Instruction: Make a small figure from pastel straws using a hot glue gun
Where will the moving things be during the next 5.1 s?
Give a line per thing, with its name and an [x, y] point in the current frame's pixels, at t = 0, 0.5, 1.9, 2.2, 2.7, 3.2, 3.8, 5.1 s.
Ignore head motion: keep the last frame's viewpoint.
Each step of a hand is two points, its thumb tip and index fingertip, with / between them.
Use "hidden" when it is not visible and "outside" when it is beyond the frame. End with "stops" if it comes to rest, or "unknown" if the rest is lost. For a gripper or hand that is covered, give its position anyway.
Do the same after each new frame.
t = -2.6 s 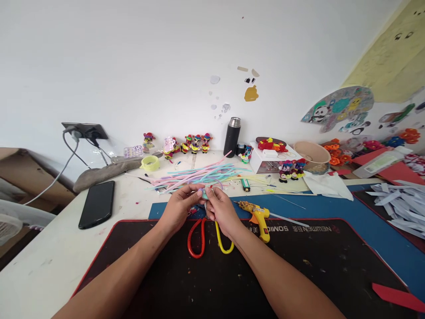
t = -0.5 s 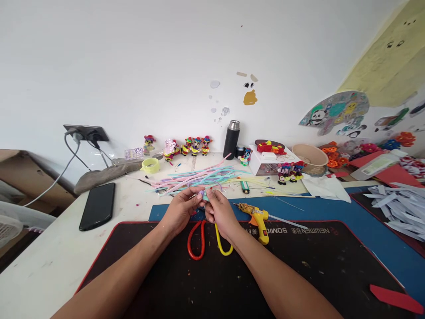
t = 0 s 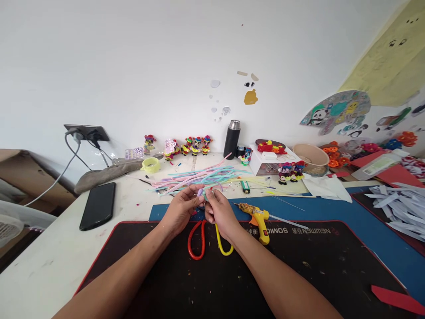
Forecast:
small mint and lilac pipe-cleaner figure: [202, 193] [201, 195] [201, 192] [200, 193] [200, 193] [199, 192] [198, 192] [183, 182]
left hand: [206, 197]/[204, 187] [202, 193]/[200, 183] [177, 174]/[175, 191] [187, 179]/[193, 181] [201, 197]/[200, 188] [201, 196]/[200, 188] [202, 198]/[202, 185] [190, 182]/[189, 186]
right hand: [206, 187]/[207, 199] [204, 188]/[205, 201] [205, 190]/[210, 198] [203, 192]/[208, 196] [202, 193]/[206, 196] [204, 190]/[204, 193] [203, 192]/[204, 195] [211, 177]/[213, 181]

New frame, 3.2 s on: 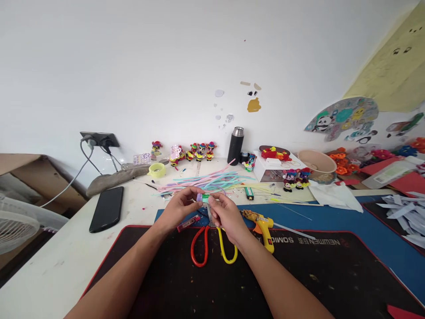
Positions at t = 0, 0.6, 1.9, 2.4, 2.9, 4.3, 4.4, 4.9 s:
small mint and lilac pipe-cleaner figure: [203, 198] [202, 197] [188, 188] [191, 190] [195, 193] [188, 189] stops
lilac pipe cleaner: hidden hidden hidden hidden hidden [197, 212] [196, 218] [192, 222]
left hand: [205, 202]/[204, 194] [206, 204]/[206, 190] [194, 188]/[193, 191] [197, 190]/[197, 193] [198, 193]/[201, 195] [192, 189]/[192, 192] stops
right hand: [208, 196]/[208, 199] [207, 198]/[208, 201] [215, 183]/[217, 187] [216, 187]/[218, 187] [216, 183]/[220, 188] [208, 217]/[216, 225] [204, 223]/[212, 232] [199, 223]/[201, 226]

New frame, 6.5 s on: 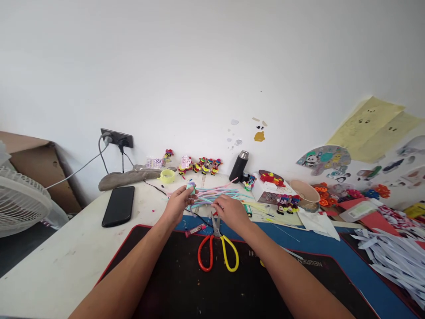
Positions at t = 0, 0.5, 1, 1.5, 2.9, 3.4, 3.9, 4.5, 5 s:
small mint and lilac pipe-cleaner figure: [191, 186] [200, 196] [197, 191] [202, 196] [204, 200] [205, 200] [203, 198] [207, 199] [210, 204]
lilac pipe cleaner: [203, 203] [214, 210] [205, 218] [195, 216] [197, 220] [198, 221] [197, 223] [200, 221] [204, 224]
left hand: [195, 187]/[194, 189] [204, 194]/[203, 196] [196, 189]/[200, 188] [203, 198]/[207, 198] [205, 200]/[207, 205] [210, 200]/[203, 207] [207, 197]/[206, 201] [211, 202]/[211, 203] [214, 208]/[212, 213]
right hand: [213, 204]/[213, 207] [218, 199]/[219, 208] [205, 225]/[209, 234] [217, 206]/[212, 213] [210, 206]/[212, 212] [207, 209]/[208, 213] [204, 210]/[206, 217] [213, 197]/[219, 205] [215, 197]/[225, 206]

